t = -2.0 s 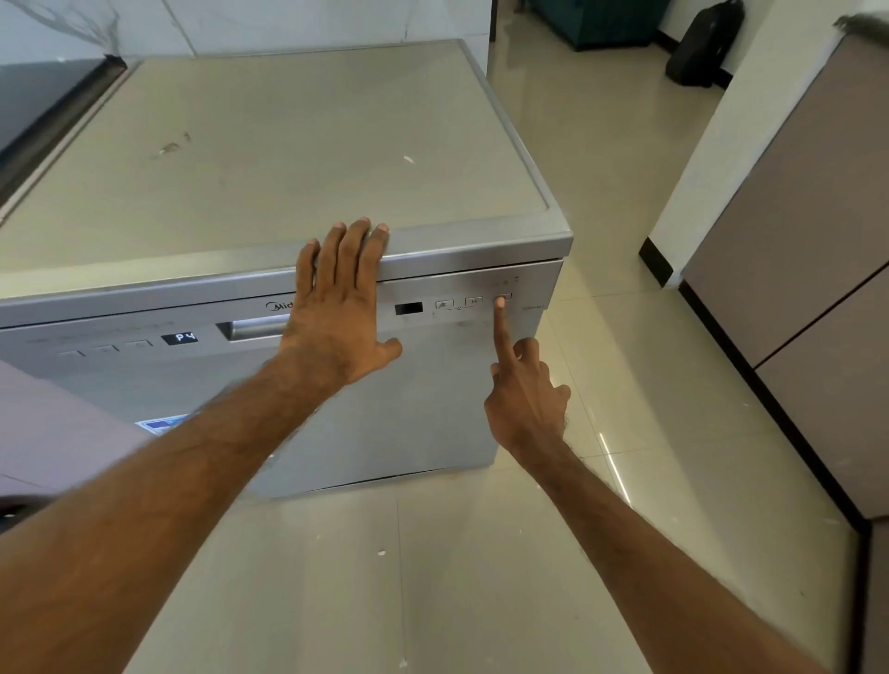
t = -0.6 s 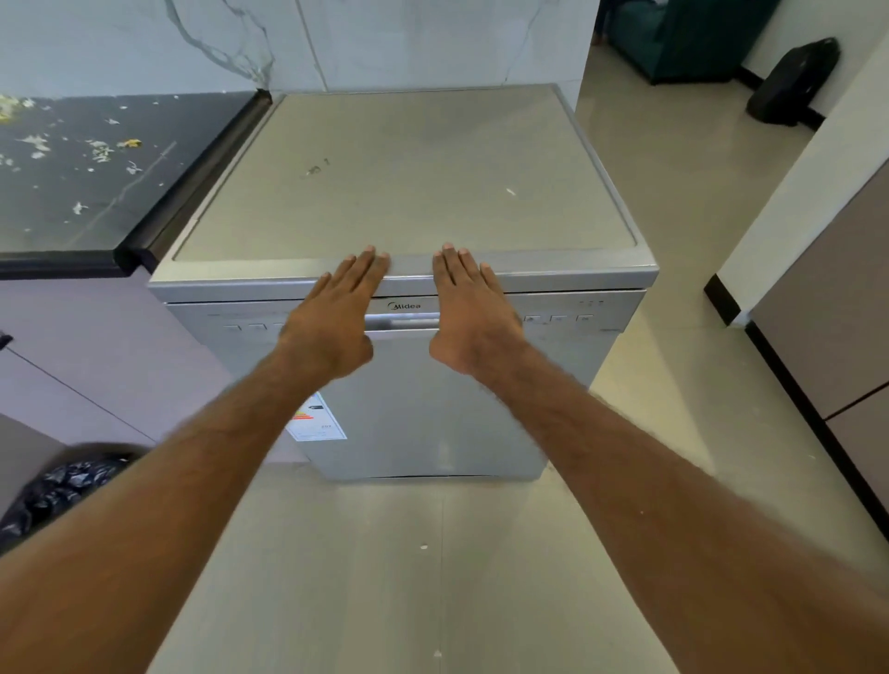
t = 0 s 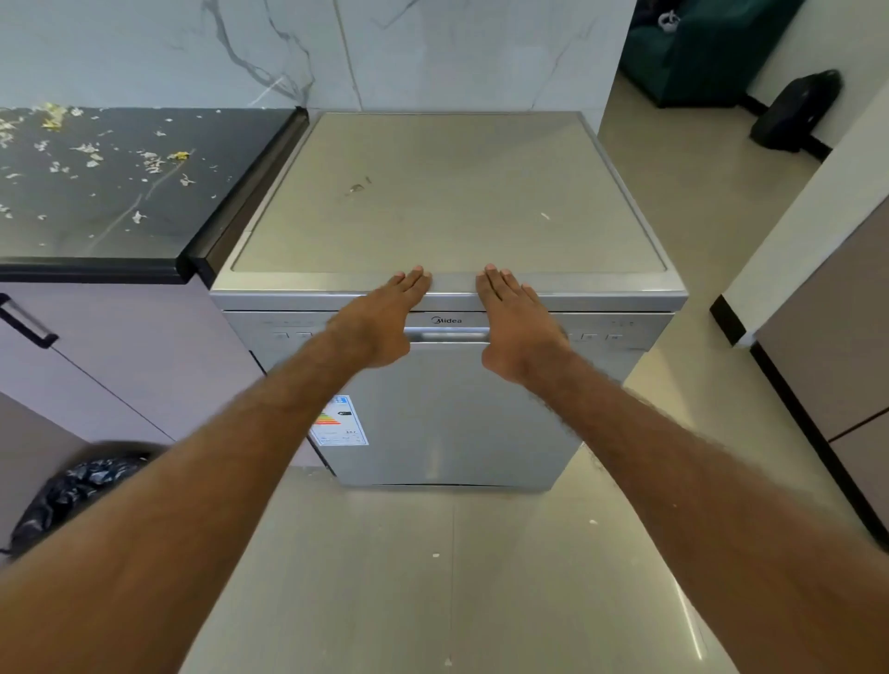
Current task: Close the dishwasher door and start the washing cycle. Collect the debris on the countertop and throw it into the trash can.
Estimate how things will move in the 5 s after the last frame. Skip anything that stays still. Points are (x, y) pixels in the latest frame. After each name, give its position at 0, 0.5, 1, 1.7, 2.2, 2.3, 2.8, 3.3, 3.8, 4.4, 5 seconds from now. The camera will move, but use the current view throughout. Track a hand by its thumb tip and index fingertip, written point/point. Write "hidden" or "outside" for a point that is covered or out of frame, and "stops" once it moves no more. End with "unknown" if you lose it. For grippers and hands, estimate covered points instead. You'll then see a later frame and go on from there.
left hand: (395, 328)/(426, 264) (304, 334)/(349, 273) (220, 310)/(208, 210) unknown
right hand: (490, 343)/(486, 269) (496, 332)/(487, 272) (447, 282)/(467, 184) unknown

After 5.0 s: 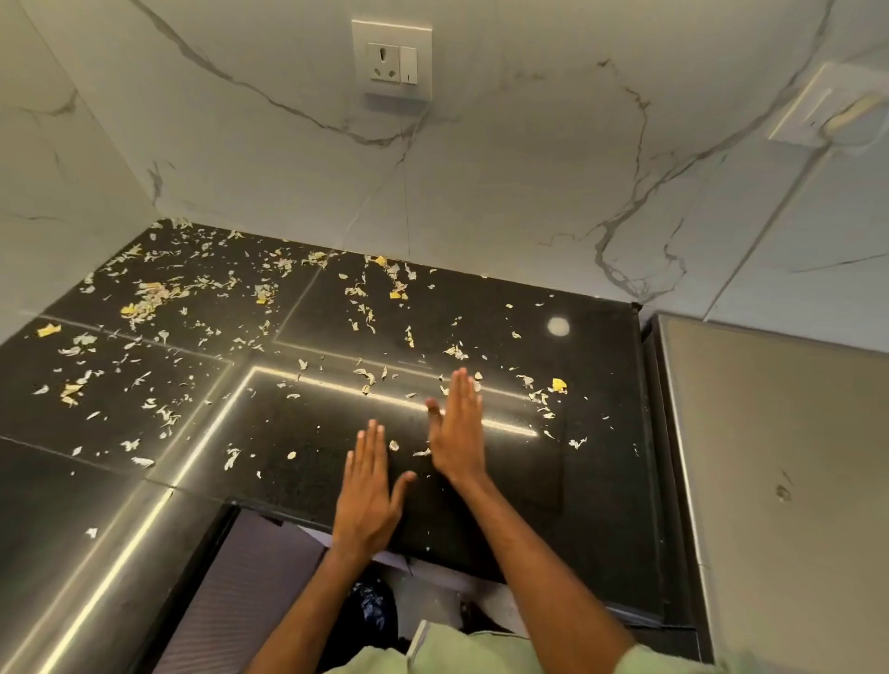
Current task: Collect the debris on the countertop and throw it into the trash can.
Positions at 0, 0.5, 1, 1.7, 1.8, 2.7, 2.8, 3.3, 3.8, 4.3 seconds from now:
white and yellow scraps of debris: (243, 320) (256, 313) (262, 313) (271, 315) (268, 317) (216, 327) (212, 326) (235, 324) (238, 323) (249, 310)
left hand: (411, 471)/(380, 430) (476, 413)/(452, 375) (379, 445)/(340, 418) (292, 452)/(256, 432) (241, 487)/(201, 469) (207, 451)/(164, 440) (248, 430)/(218, 416) (126, 454)/(108, 442) (257, 439)/(215, 428) (378, 384)/(333, 370)
right hand: (429, 398)/(458, 373) (544, 390)/(569, 376) (591, 395)/(611, 382) (444, 432)/(467, 397) (423, 430)/(450, 394) (324, 403)/(344, 378) (326, 401)/(346, 377) (205, 484)/(199, 448) (363, 361)/(375, 333) (528, 315)/(550, 303)

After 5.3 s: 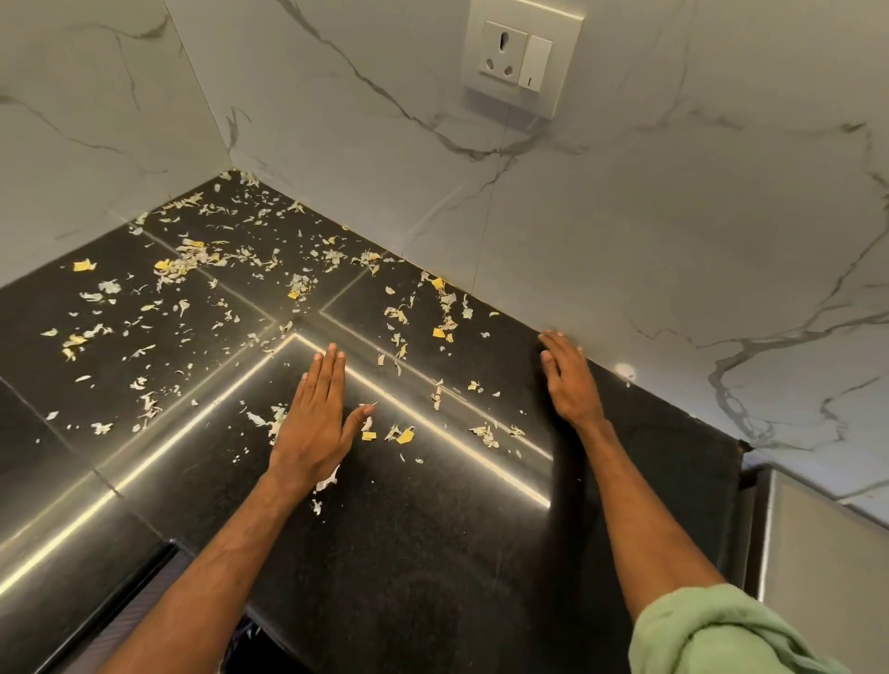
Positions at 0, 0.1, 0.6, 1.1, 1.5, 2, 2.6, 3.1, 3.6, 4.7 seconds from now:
white and yellow scraps of debris: (271, 313) (271, 310) (271, 312) (272, 313) (261, 320) (232, 320) (191, 309) (213, 304) (208, 300) (214, 283)
left hand: (369, 405)/(336, 355) (359, 401)/(325, 353) (356, 401)/(322, 354) (332, 400)/(302, 349) (213, 427)/(176, 385) (76, 443)/(34, 426) (60, 408)/(67, 368) (25, 411)/(14, 381) (5, 354)/outside (36, 301)/(23, 276)
right hand: (543, 354)/(540, 337) (540, 356)/(539, 338) (597, 372)/(592, 363) (468, 382)/(470, 361) (314, 412)/(334, 380) (306, 450)/(360, 421) (105, 391)/(134, 352) (138, 385)/(163, 350) (48, 394)/(67, 350) (44, 297)/(50, 264)

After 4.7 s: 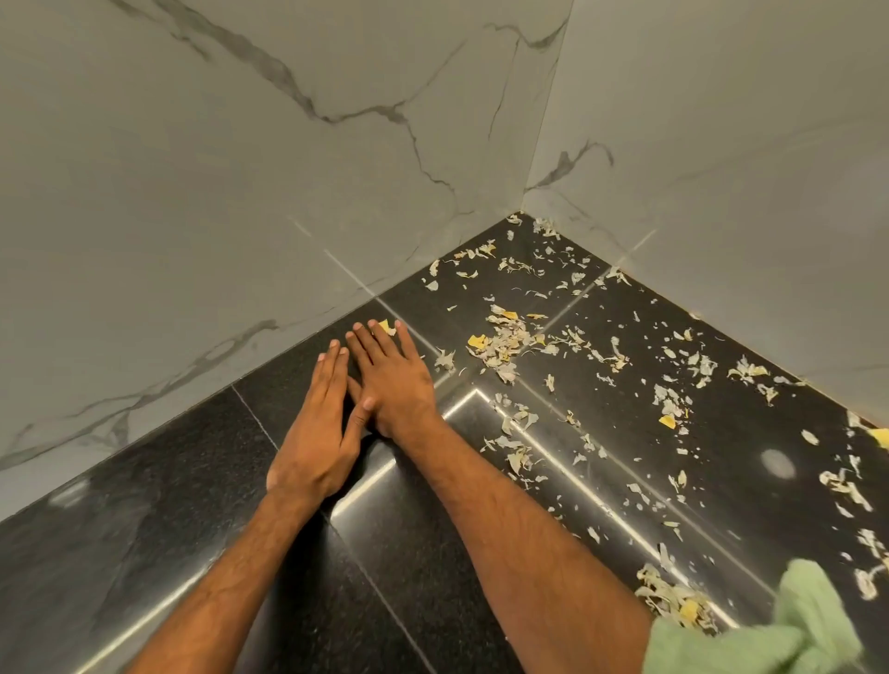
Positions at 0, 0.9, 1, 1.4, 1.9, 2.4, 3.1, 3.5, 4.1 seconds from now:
white and yellow scraps of debris: (583, 396) (564, 359) (566, 360) (549, 362) (551, 373) (566, 351) (517, 351) (518, 350) (522, 343)
left hand: (372, 396)/(341, 348) (408, 337)/(378, 297) (379, 322)/(358, 289) (345, 314)/(338, 291) (341, 312)/(335, 292) (424, 300)/(412, 270) (512, 219)/(513, 203) (511, 214)/(512, 203) (503, 213)/(511, 205)
right hand: (347, 372)/(354, 326) (439, 306)/(468, 276) (444, 304)/(471, 276) (372, 344)/(390, 302) (349, 425)/(356, 375) (434, 325)/(427, 289) (514, 225)/(508, 223) (519, 226)/(511, 214) (523, 238)/(498, 247)

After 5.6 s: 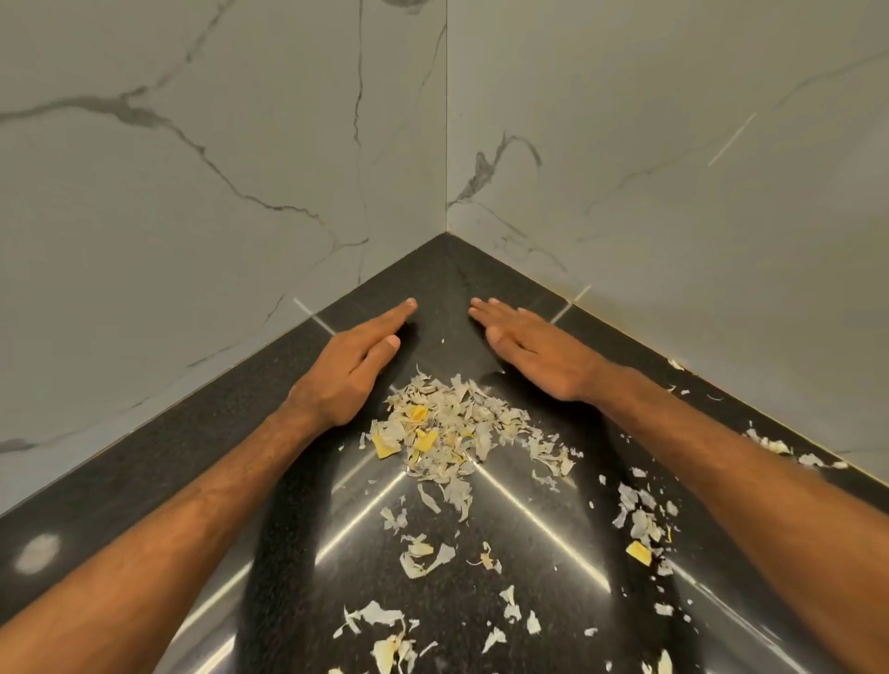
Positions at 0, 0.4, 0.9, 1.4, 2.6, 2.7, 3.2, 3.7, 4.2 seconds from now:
white and yellow scraps of debris: (451, 445) (445, 454) (475, 534) (478, 554) outside outside outside outside outside
left hand: (393, 336)/(411, 302) (413, 404)/(432, 367) (414, 472)/(435, 412) (414, 466)/(427, 401) (524, 606)/(528, 511) (568, 660)/(565, 548) outside/(540, 658) outside/(443, 625) (552, 667)/(527, 538)
right hand: (492, 326)/(475, 305) (456, 398)/(433, 365) (707, 396)/(666, 355) (560, 480)/(510, 444) (770, 566)/(733, 487) (770, 652)/(693, 555) outside outside (843, 495)/(792, 430)

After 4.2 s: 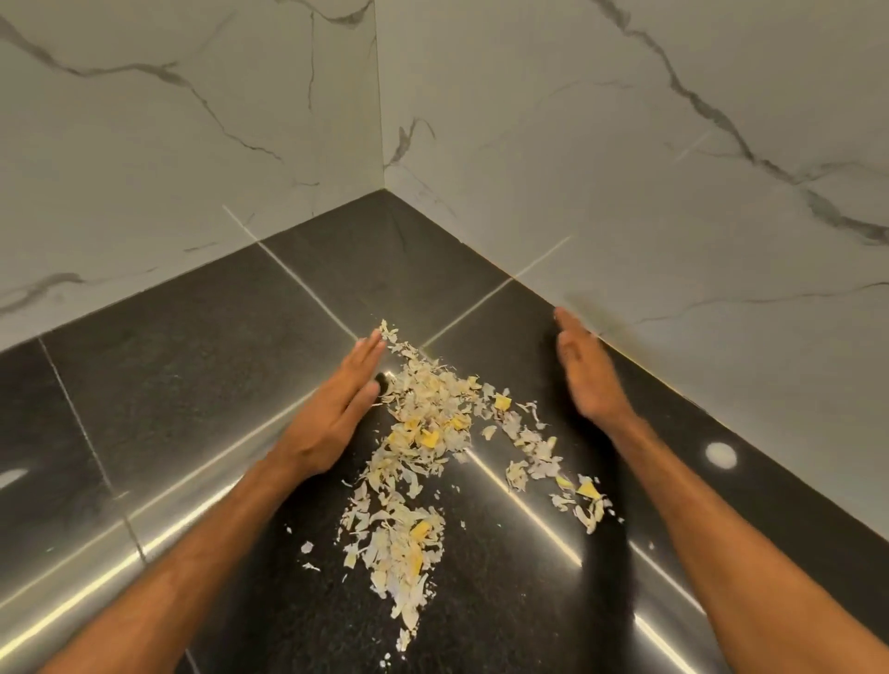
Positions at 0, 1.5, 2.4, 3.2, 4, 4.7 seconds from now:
white and yellow scraps of debris: (424, 459) (410, 510) (419, 526) (409, 601) (414, 586) (413, 609)
left hand: (374, 380)/(380, 337) (313, 502)/(313, 438) (383, 468)/(389, 413) (370, 552)/(378, 480) (297, 484)/(332, 436) (343, 589)/(374, 521)
right hand: (562, 333)/(560, 310) (523, 489)/(526, 435) (430, 450)/(428, 401) (462, 550)/(479, 492) (433, 432)/(423, 403) (478, 589)/(479, 506)

